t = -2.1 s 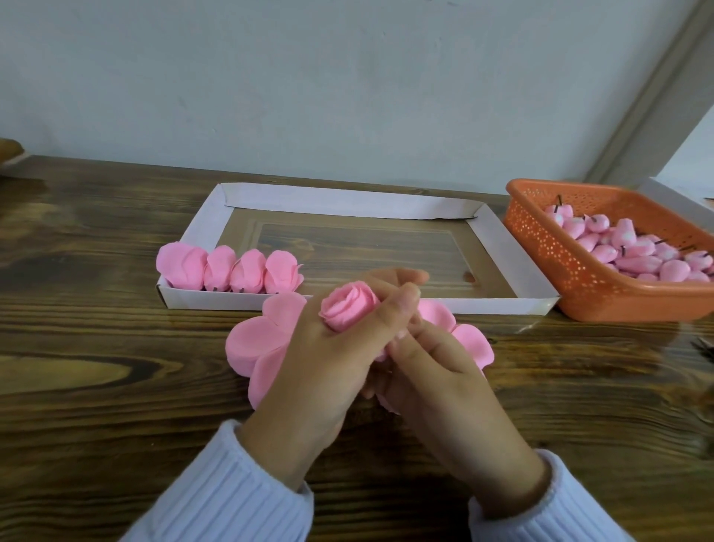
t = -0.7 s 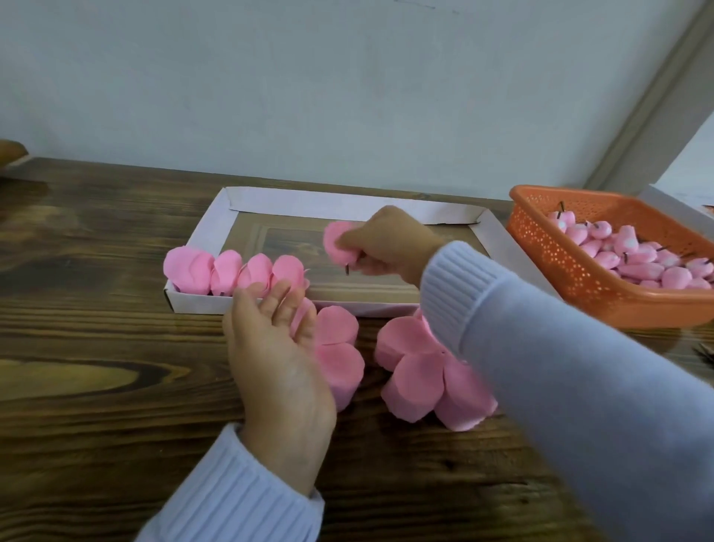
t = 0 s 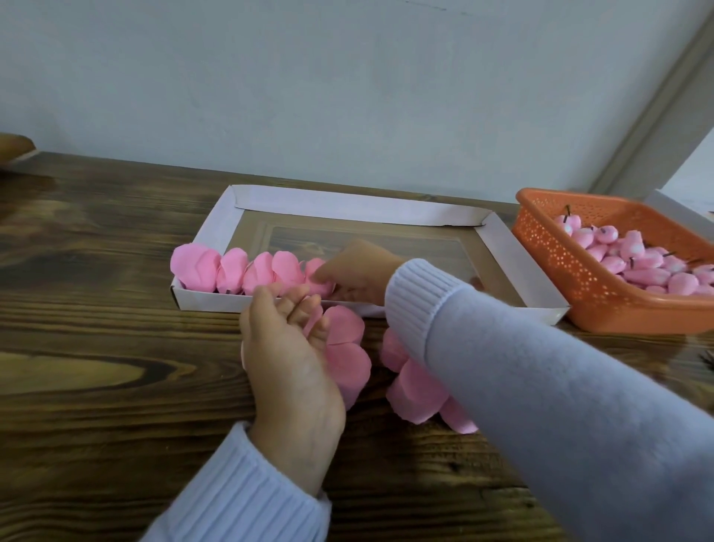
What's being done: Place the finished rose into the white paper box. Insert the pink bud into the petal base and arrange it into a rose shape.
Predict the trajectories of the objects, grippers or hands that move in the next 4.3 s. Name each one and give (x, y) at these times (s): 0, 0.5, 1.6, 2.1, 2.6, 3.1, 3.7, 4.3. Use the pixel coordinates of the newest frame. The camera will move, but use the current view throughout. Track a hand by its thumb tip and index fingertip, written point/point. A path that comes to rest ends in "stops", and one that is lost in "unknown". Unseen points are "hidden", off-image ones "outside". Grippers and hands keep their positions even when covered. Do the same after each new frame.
pink bud with stem: hidden hidden hidden hidden (661, 194) (503, 306) (495, 312) (496, 313)
pink five-petal base: (422, 380) (422, 380) (422, 380) (422, 380) (422, 380) (422, 380) (422, 380) (480, 355)
left hand: (261, 286)/(286, 277) (271, 283)/(292, 276) (301, 284)/(307, 271) (308, 289)/(308, 271) (343, 283)/(348, 274) (391, 311)/(402, 305) (402, 338)/(406, 325) (401, 337)/(405, 334)
right hand: (317, 279)/(325, 283) (379, 220)/(391, 222) (642, 280)/(663, 271) unknown

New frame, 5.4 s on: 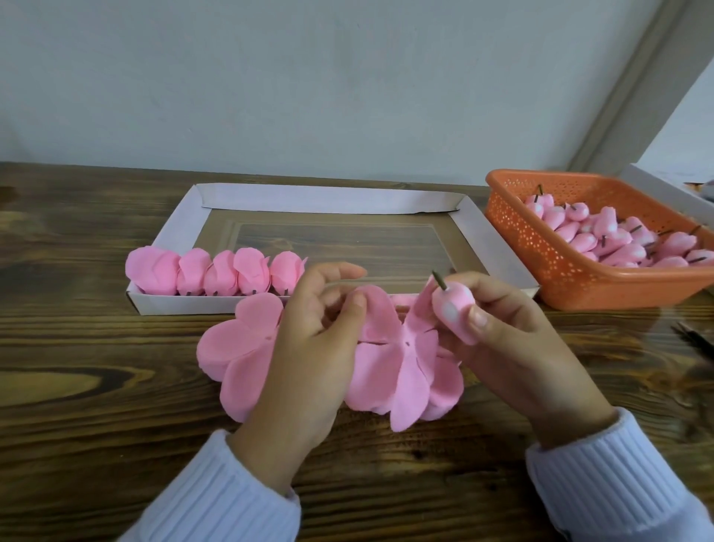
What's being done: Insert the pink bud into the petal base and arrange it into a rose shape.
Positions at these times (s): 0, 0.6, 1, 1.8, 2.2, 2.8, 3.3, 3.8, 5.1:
pink bud with stem: (455, 310) (459, 286) (442, 296) (502, 271) (434, 324) (418, 330) (411, 320) (386, 334) (374, 327)
pink five-petal base: (403, 345) (416, 330) (419, 333) (391, 327) (373, 313) (388, 331) (392, 331) (391, 351) (400, 349)
left hand: (359, 294)/(369, 272) (394, 318)/(413, 308) (416, 314)/(433, 317) (391, 317)/(394, 318) (371, 302)/(380, 319) (397, 327)/(415, 355) (399, 388)/(451, 325) (417, 393)/(445, 329) (426, 318)/(427, 315)
right hand: (459, 303)/(424, 295) (455, 295)/(443, 272) (433, 308)/(428, 287) (499, 270)/(486, 258) (414, 324)/(422, 306) (395, 338)/(401, 315) (412, 322)/(407, 302) (397, 336)/(383, 317) (416, 319)/(412, 308)

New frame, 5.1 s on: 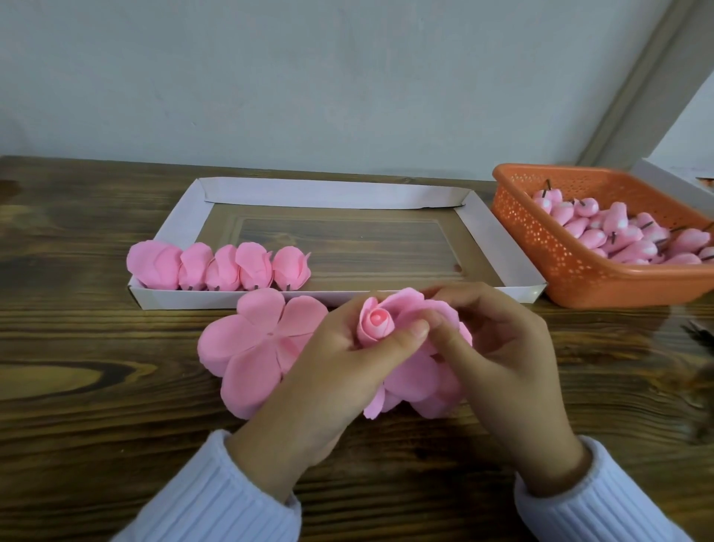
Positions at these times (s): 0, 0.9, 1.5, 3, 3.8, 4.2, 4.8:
pink bud with stem: (377, 324) (392, 345) (330, 294) (349, 315) (385, 338) (324, 304) (335, 307)
pink five-petal base: (404, 346) (412, 377) (375, 325) (392, 345) (411, 360) (369, 332) (375, 331)
left hand: (431, 315)/(431, 312) (456, 372)/(474, 369) (366, 266)/(404, 301) (409, 297)/(431, 305) (452, 346)/(458, 342) (375, 267)/(391, 310) (383, 265)/(410, 309)
right hand: (421, 316)/(416, 305) (454, 301)/(435, 279) (433, 313)/(419, 295) (407, 320)/(393, 281) (400, 327)/(409, 309) (415, 322)/(414, 283) (405, 316)/(405, 312)

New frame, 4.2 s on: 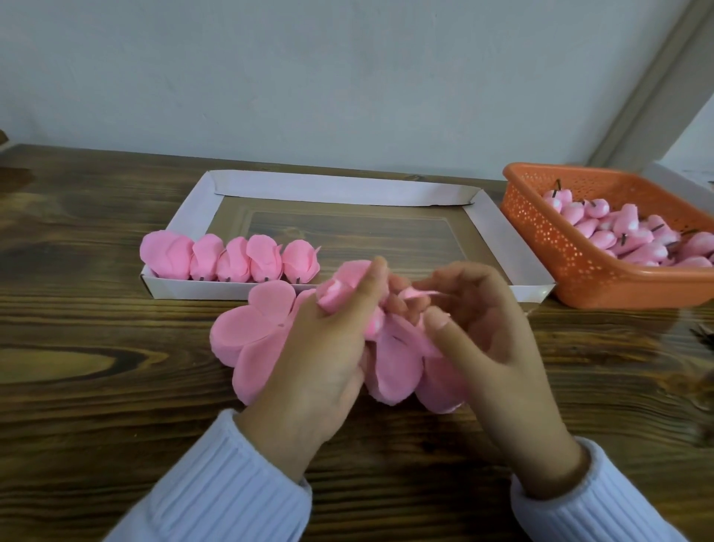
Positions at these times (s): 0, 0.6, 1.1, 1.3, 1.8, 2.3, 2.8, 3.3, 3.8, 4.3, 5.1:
pink bud with stem: (338, 296) (347, 299) (361, 298) (342, 283) (340, 282) (392, 301) (377, 291) (399, 324) (354, 313) (359, 312) (323, 299)
pink five-petal base: (382, 324) (387, 324) (388, 326) (371, 314) (374, 310) (413, 326) (390, 300) (408, 330) (369, 325) (369, 310) (341, 306)
left hand: (390, 260)/(404, 304) (397, 259)/(422, 303) (393, 243)/(416, 320) (357, 255)/(396, 260) (375, 258)/(395, 280) (434, 283)/(431, 329) (438, 315)/(442, 295) (446, 357)/(459, 333) (376, 241)/(373, 276) (437, 303)/(466, 290) (398, 246)/(419, 286)
right hand: (428, 315)/(427, 278) (418, 310)/(418, 305) (460, 294)/(453, 278) (405, 322)/(397, 305) (403, 326)/(402, 329) (442, 303)/(460, 291) (459, 292)/(448, 274) (432, 326)/(392, 290) (402, 326)/(411, 293) (394, 314)/(363, 320) (391, 291)/(356, 317)

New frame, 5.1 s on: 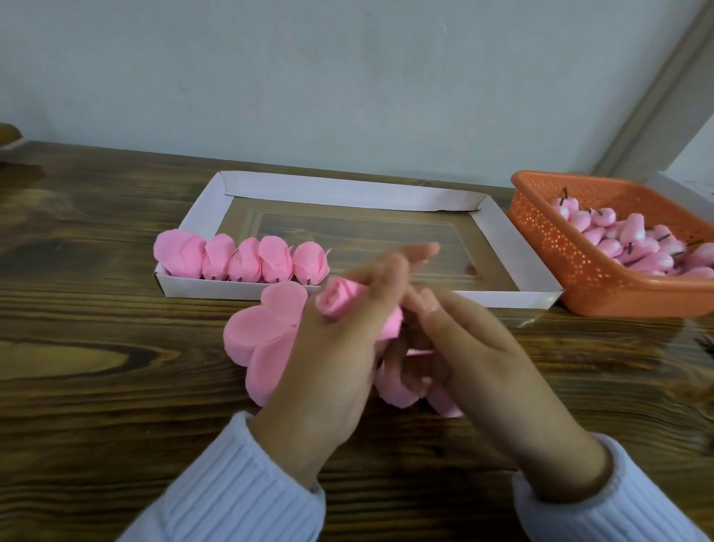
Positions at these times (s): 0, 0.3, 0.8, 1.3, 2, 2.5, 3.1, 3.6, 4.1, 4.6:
pink bud with stem: (344, 301) (292, 294) (292, 296) (288, 286) (325, 292) (332, 288) (321, 272) (327, 278) (334, 285) (343, 293)
pink five-petal base: (361, 308) (297, 296) (298, 297) (293, 287) (332, 293) (341, 289) (324, 272) (329, 279) (335, 287) (343, 296)
pink five-petal base: (276, 330) (276, 330) (335, 346) (359, 293) (402, 285) (379, 288) (366, 262) (350, 296) (365, 303) (385, 297)
left hand: (422, 251)/(440, 290) (278, 227)/(294, 276) (279, 228)/(297, 281) (251, 219)/(291, 275) (278, 231)/(358, 230) (297, 244)/(346, 211) (279, 227)/(335, 204) (345, 259)/(411, 258) (365, 270)/(394, 259) (387, 255)/(367, 194)
right hand: (409, 295)/(375, 320) (360, 276)/(355, 272) (334, 295)/(332, 292) (369, 263)/(369, 273) (406, 282)/(410, 276) (389, 305)/(394, 294) (391, 307)/(374, 233) (383, 307)/(380, 232) (411, 288)/(406, 282) (405, 284)/(400, 291)

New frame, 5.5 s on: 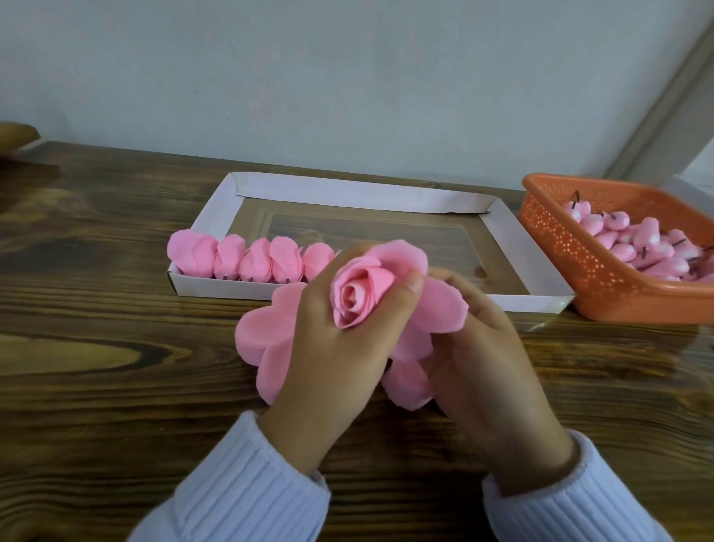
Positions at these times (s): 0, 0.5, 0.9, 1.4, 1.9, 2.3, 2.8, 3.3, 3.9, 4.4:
pink bud with stem: (355, 295) (395, 313) (397, 317) (396, 320) (394, 317) (396, 320) (399, 323) (404, 326) (400, 324) (400, 321)
pink five-petal base: (360, 291) (397, 313) (399, 315) (399, 319) (396, 317) (398, 318) (401, 323) (406, 326) (402, 323) (402, 320)
pink five-petal base: (407, 296) (427, 316) (426, 309) (419, 315) (410, 308) (408, 309) (401, 314) (401, 318) (410, 309) (411, 307)
left hand: (438, 277)/(424, 267) (454, 313)/(429, 243) (454, 316)/(434, 262) (448, 321)/(429, 270) (441, 322)/(421, 263) (440, 323)/(420, 267) (441, 327)/(421, 267) (435, 338)/(420, 269) (451, 339)/(438, 306) (458, 336)/(454, 317)
right hand: (404, 292)/(392, 286) (424, 287)/(418, 281) (443, 286)/(429, 264) (440, 294)/(411, 291) (436, 291)/(419, 285) (431, 293)/(409, 285) (429, 306)/(393, 302) (431, 316)/(381, 300) (431, 290)/(423, 265) (427, 281)/(438, 248)

